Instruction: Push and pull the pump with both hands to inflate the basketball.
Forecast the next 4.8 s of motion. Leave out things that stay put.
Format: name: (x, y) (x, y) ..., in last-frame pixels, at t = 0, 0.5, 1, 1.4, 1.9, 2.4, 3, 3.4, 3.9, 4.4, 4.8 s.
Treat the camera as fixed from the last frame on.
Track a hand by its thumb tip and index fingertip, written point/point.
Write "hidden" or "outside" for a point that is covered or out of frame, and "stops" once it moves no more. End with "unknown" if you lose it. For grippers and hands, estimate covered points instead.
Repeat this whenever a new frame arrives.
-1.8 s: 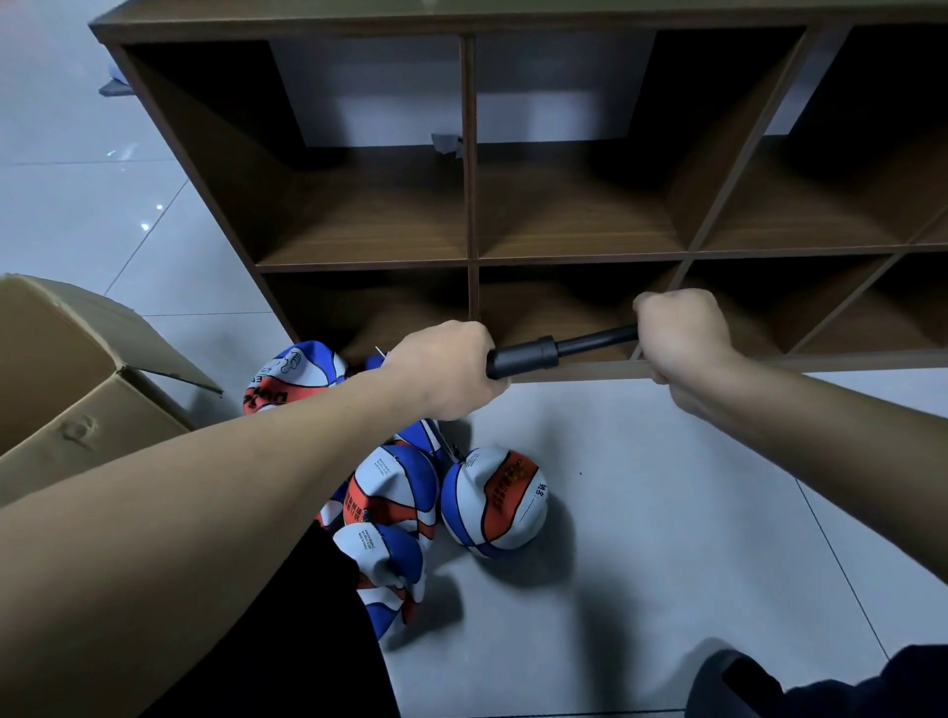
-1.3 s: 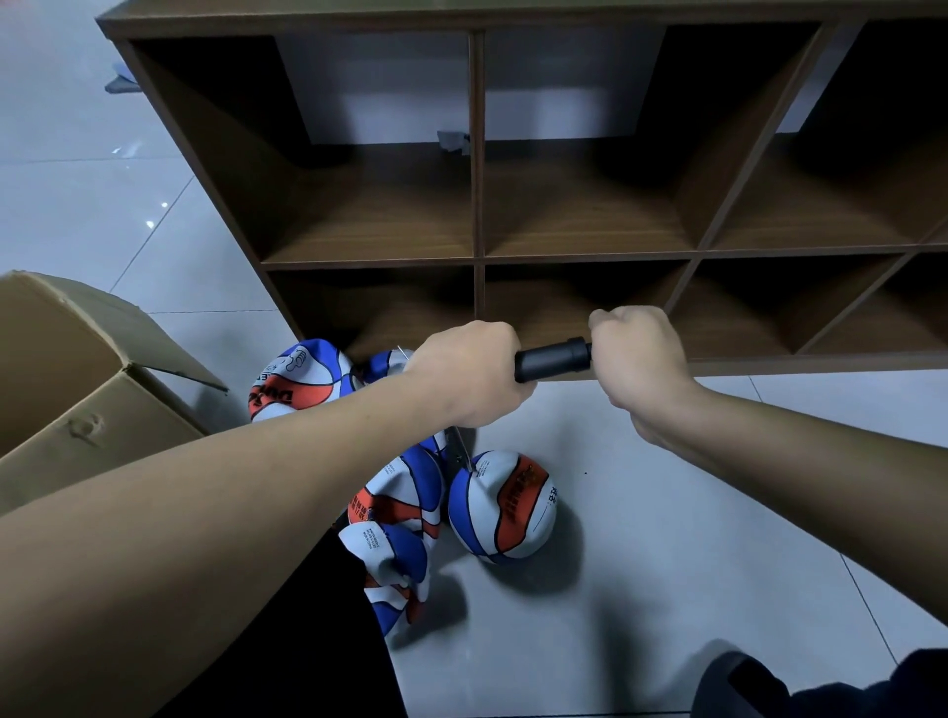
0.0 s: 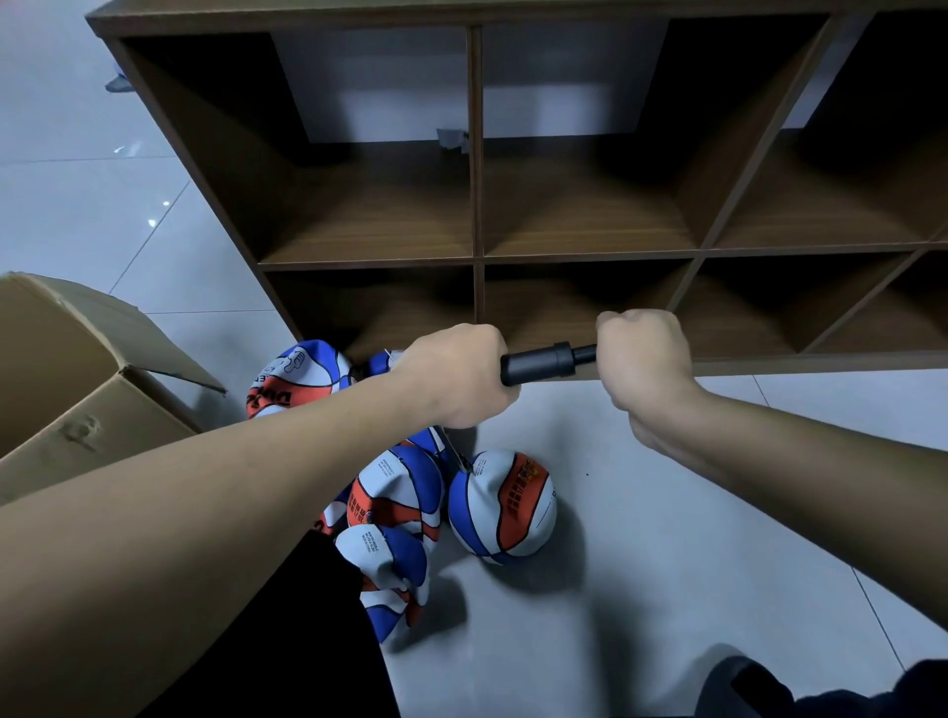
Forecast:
left hand: (510, 380)/(490, 385) (529, 375)/(503, 382) (506, 375)/(484, 380) (513, 372)/(494, 375) (526, 375)/(507, 383) (499, 380)/(478, 384) (515, 383)/(497, 387) (526, 385)/(502, 391) (499, 382)/(481, 384) (519, 381)/(506, 383) (515, 387)/(498, 389)
right hand: (614, 329)/(617, 347) (586, 310)/(595, 340) (677, 290)/(680, 317) (621, 304)/(624, 336) (592, 303)/(599, 345) (673, 289)/(672, 313) (596, 328)/(590, 351) (598, 314)/(613, 344) (667, 292)/(673, 313) (606, 312)/(604, 349) (583, 316)/(591, 349)

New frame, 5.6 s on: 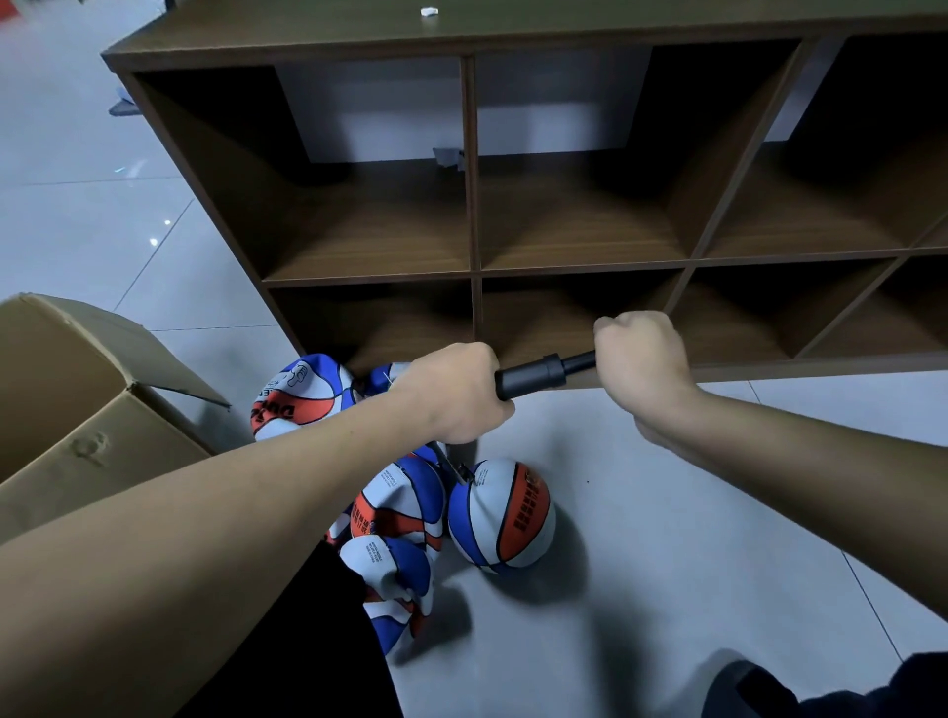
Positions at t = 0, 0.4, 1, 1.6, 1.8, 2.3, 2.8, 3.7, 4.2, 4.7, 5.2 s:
black hand pump: (518, 380) (527, 389) (500, 371) (524, 373) (524, 375) (491, 368) (510, 372) (481, 369) (508, 364) (517, 384) (487, 371)
left hand: (499, 400)/(480, 400) (512, 407)/(492, 409) (485, 397)/(460, 403) (511, 390)/(493, 391) (510, 392)/(491, 395) (472, 394)/(447, 394) (491, 391)/(473, 394) (465, 393)/(442, 396) (489, 387)/(471, 388) (502, 399)/(483, 402) (472, 397)/(450, 402)
right hand: (614, 339)/(622, 355) (585, 346)/(588, 375) (648, 302)/(657, 320) (591, 318)/(590, 356) (580, 316)/(582, 362) (623, 287)/(645, 330) (605, 312)/(611, 353) (628, 300)/(641, 329) (619, 289)/(630, 323) (573, 333)/(576, 371) (633, 306)/(648, 326)

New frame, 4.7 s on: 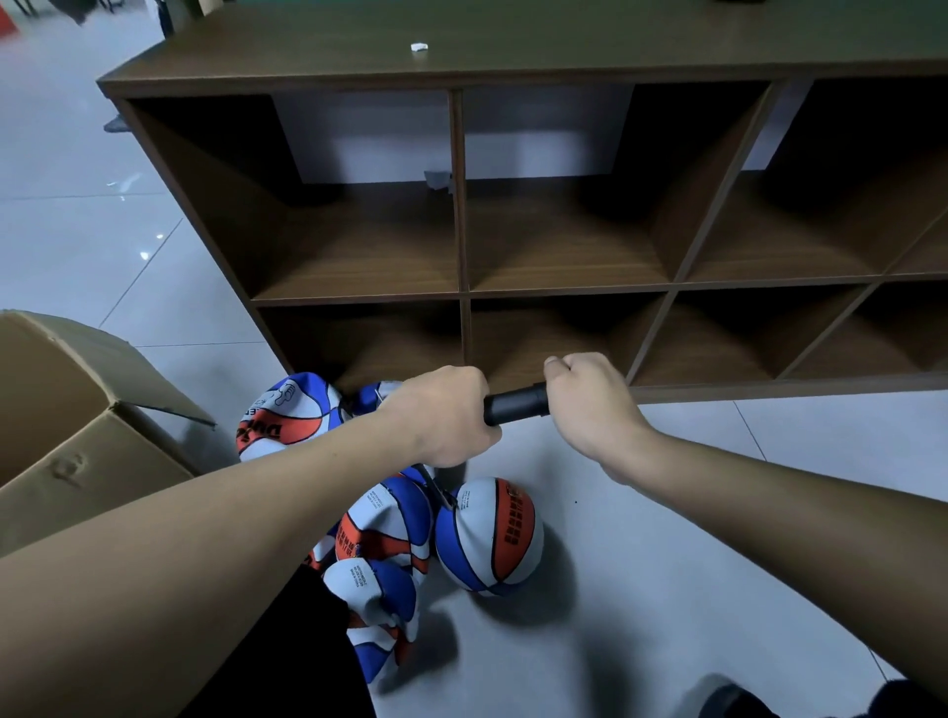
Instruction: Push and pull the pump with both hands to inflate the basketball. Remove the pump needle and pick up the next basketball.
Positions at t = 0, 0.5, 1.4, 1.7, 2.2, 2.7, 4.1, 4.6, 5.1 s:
black hand pump: (504, 407) (474, 395) (498, 408) (491, 406) (469, 400) (488, 400) (522, 495) (525, 508) (531, 512)
red, white and blue basketball: (489, 536) (489, 536) (489, 536) (489, 536) (489, 536) (489, 536) (534, 560) stops
left hand: (488, 422)/(469, 426) (459, 420)/(437, 425) (482, 425)/(465, 428) (478, 426)/(461, 430) (450, 425)/(434, 426) (477, 419)/(457, 421) (539, 520)/(519, 526) (512, 525)/(516, 521) (509, 519)/(514, 516)
right hand: (558, 358)/(561, 395) (617, 332)/(630, 352) (557, 356)/(557, 397) (545, 355)/(551, 397) (610, 341)/(621, 364) (554, 341)/(554, 382) (502, 595)/(528, 503) (491, 591)/(524, 504) (503, 581)/(521, 511)

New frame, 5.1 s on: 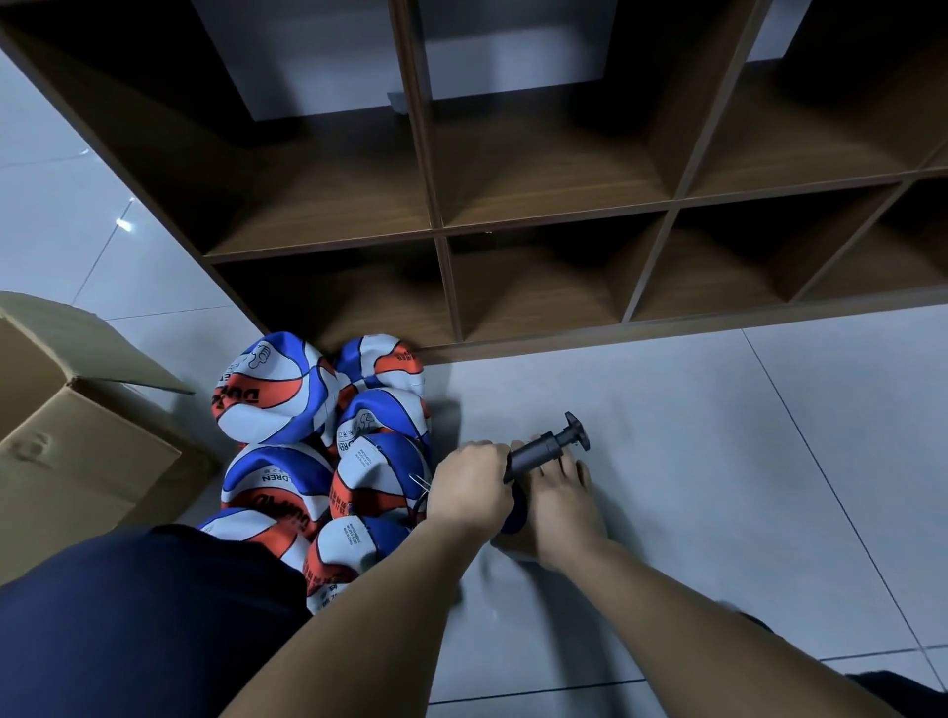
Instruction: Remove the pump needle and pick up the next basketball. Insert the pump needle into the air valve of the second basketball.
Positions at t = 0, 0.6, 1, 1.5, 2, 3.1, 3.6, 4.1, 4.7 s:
black hand pump: (523, 459) (401, 289) (343, 321) (247, 355) (106, 391) (200, 252) (418, 249) (391, 228) (413, 240)
red, white and blue basketball: (530, 506) (573, 388) (582, 362) (572, 361) (578, 366) stops
deflated red, white and blue basketball: (273, 389) (273, 389) (273, 389) (273, 389) (233, 393) (346, 398) (534, 394) (539, 318) (496, 334)
left hand: (501, 467)/(506, 463) (434, 341)/(423, 330) (366, 363)/(361, 349) (248, 400)/(248, 383) (122, 449)/(119, 435) (251, 292)/(249, 292) (453, 287)/(446, 275) (453, 261)/(444, 258) (465, 272)/(444, 270)
right hand: (498, 528)/(515, 458) (542, 425)/(578, 343) (558, 394)/(587, 326) (515, 386)/(530, 343) (264, 364)/(316, 344) (386, 353)/(408, 331) (524, 391)/(537, 334) (561, 321)/(569, 278) (530, 331)/(534, 291)

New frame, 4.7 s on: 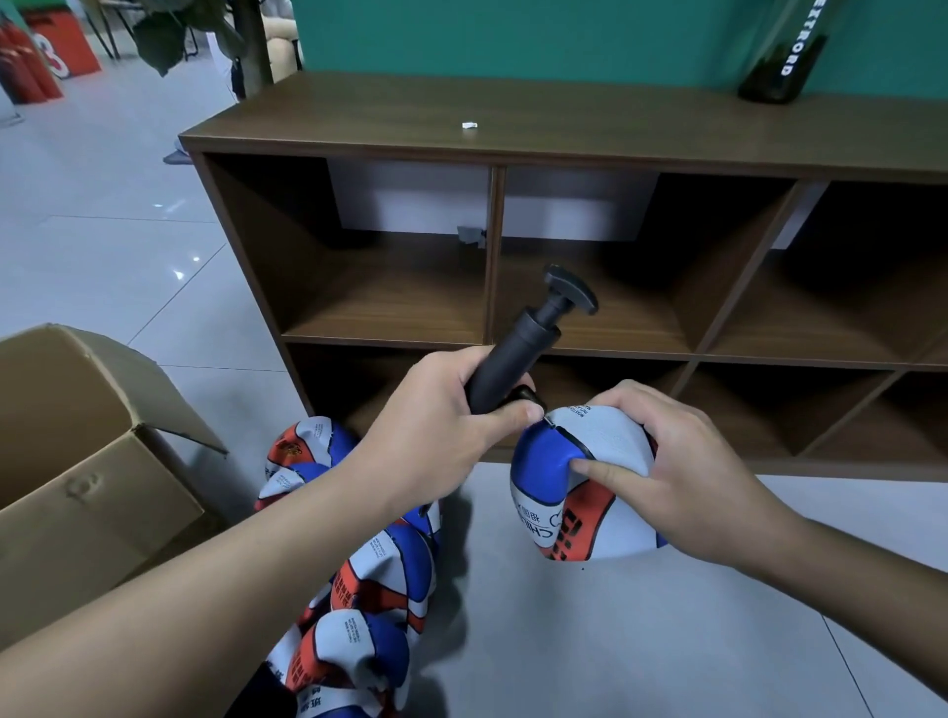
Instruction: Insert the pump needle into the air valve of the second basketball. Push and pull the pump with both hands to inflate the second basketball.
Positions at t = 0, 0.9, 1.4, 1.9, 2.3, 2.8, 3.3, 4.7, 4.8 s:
black hand pump: (496, 375) (505, 400) (514, 449) (512, 472) (519, 454) (495, 459) (510, 454) (479, 459) (481, 458)
deflated red, white and blue basketball: (585, 483) (591, 494) (570, 638) (495, 671) stops
left hand: (534, 407)/(517, 402) (540, 437)/(537, 419) (531, 482)/(484, 477) (518, 499)/(486, 493) (525, 477)/(497, 472) (497, 486)/(469, 488) (505, 474)/(481, 477) (471, 473)/(444, 476) (476, 471)/(448, 477)
right hand: (578, 463)/(586, 431) (570, 469)/(578, 431) (581, 631)/(586, 593) (574, 475)/(573, 497) (576, 374)/(565, 433) (611, 405)/(614, 423) (625, 408)/(632, 429) (621, 425)/(634, 448) (613, 413)/(620, 445)

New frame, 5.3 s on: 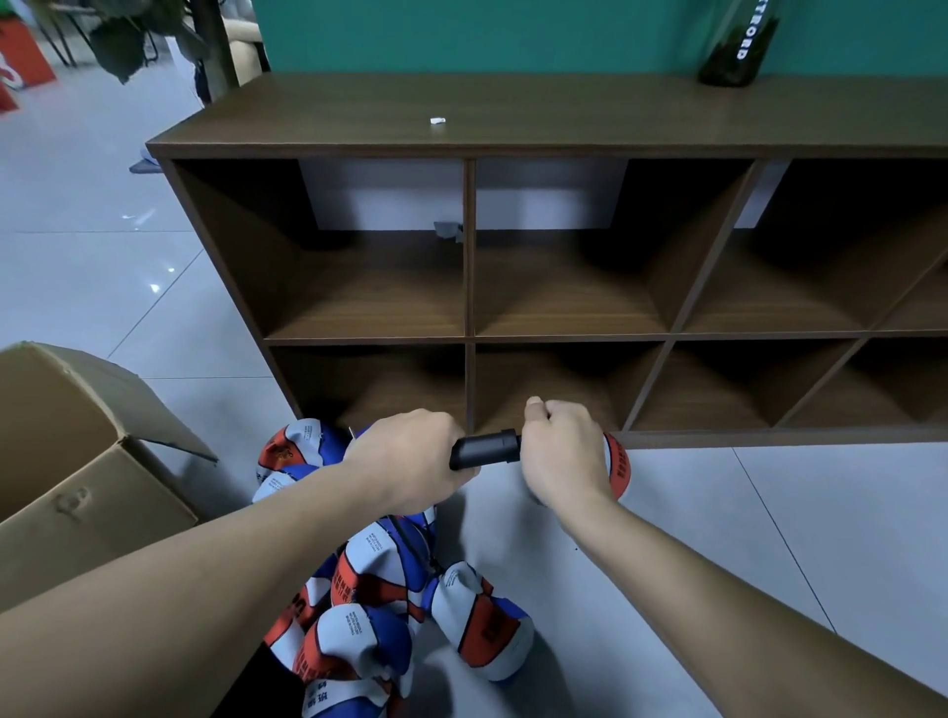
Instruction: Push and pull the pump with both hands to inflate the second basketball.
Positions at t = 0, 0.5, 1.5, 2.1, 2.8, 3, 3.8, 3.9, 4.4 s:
black hand pump: (474, 452) (457, 451) (473, 452) (449, 455) (465, 452) (472, 456) (457, 471) (451, 474) (467, 484)
left hand: (472, 460)/(441, 467) (451, 468)/(428, 469) (470, 463)/(439, 469) (447, 475)/(418, 474) (463, 467)/(433, 472) (473, 468)/(441, 472) (446, 486)/(418, 486) (444, 488)/(414, 488) (462, 496)/(430, 501)
right hand: (541, 395)/(536, 441) (560, 403)/(575, 437) (537, 398)/(532, 442) (563, 412)/(583, 445) (550, 399)/(547, 441) (537, 406)/(534, 449) (568, 456)/(588, 466) (565, 459)/(574, 472) (537, 442)/(534, 481)

